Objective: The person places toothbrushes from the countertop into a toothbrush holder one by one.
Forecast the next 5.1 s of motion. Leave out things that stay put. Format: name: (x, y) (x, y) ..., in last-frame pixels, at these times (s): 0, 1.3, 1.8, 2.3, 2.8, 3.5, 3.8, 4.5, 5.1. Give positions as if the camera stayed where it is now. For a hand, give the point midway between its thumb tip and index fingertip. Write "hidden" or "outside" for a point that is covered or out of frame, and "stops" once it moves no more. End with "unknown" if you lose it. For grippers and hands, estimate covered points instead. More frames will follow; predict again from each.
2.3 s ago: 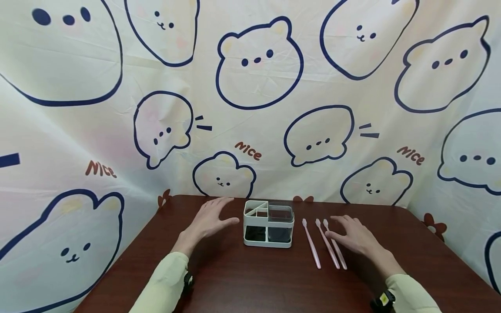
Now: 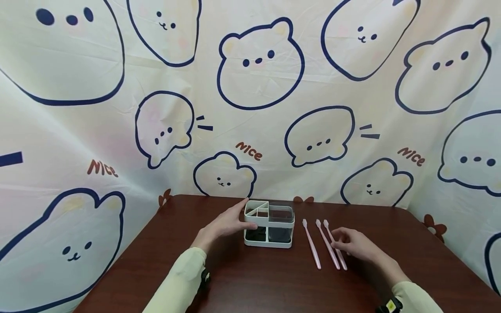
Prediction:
pink toothbrush: (336, 245) (335, 244) (337, 238) (333, 230) (329, 221) (318, 205) (312, 199) (298, 192) (290, 187)
right hand: (326, 239) (328, 245) (331, 238) (327, 228) (323, 220) (312, 207) (306, 202) (292, 196) (282, 193)

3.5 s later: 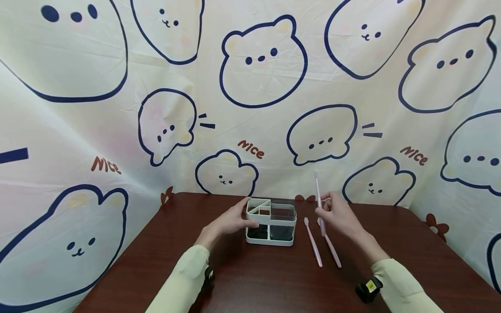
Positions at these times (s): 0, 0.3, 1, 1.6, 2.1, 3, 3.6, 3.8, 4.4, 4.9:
pink toothbrush: (320, 203) (313, 197) (300, 190) (292, 185) (279, 185) (271, 198) (268, 205) (267, 206) (268, 209) (267, 210)
right hand: (314, 205) (308, 201) (294, 194) (284, 191) (271, 190) (264, 200) (262, 208) (262, 209) stops

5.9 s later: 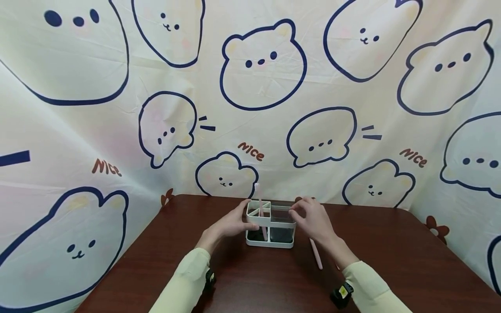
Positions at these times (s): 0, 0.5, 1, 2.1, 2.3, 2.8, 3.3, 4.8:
pink toothbrush: (324, 233) (324, 233) (324, 233) (324, 233) (324, 233) (324, 233) (325, 244) (320, 229)
right hand: (286, 212) (298, 215) (305, 223) (312, 235) (314, 236) (319, 239) (320, 243) (317, 231)

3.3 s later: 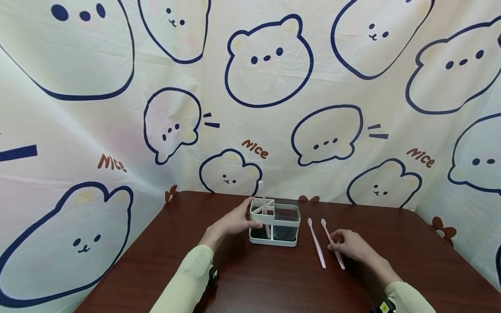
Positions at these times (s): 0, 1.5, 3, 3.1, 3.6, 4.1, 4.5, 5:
pink toothbrush: (333, 244) (328, 229) (310, 197) (308, 196) (300, 191) (293, 186) (286, 183) (281, 182)
right hand: (324, 242) (321, 230) (304, 201) (302, 199) (293, 194) (286, 190) (279, 188) (274, 187)

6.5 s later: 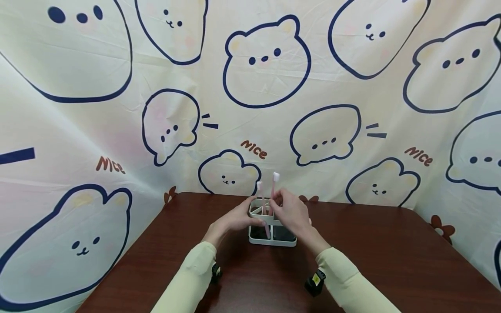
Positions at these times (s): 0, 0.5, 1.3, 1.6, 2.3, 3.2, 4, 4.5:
pink toothbrush: (272, 198) (272, 206) (268, 209) stops
pink toothbrush: (310, 222) (310, 222) (310, 222) (310, 222) (310, 222) (310, 222) (316, 243) (315, 243)
right hand: (266, 200) (267, 206) (280, 207) (287, 207) (301, 213) (307, 235) (309, 240) (308, 243)

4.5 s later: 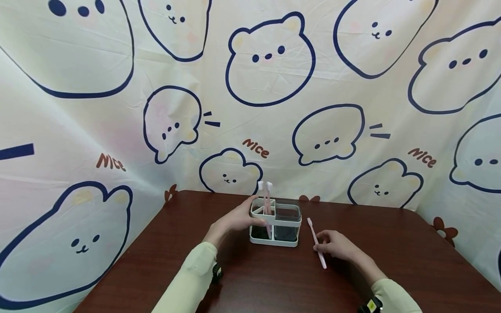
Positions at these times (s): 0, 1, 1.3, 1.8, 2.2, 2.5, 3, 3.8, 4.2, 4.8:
pink toothbrush: (317, 243) (320, 243) (319, 240) (318, 234) (317, 225) (317, 215) (317, 200) (302, 188) (295, 185) (285, 183)
right hand: (310, 243) (312, 244) (313, 242) (312, 234) (312, 225) (312, 217) (309, 200) (293, 189) (287, 187) (277, 185)

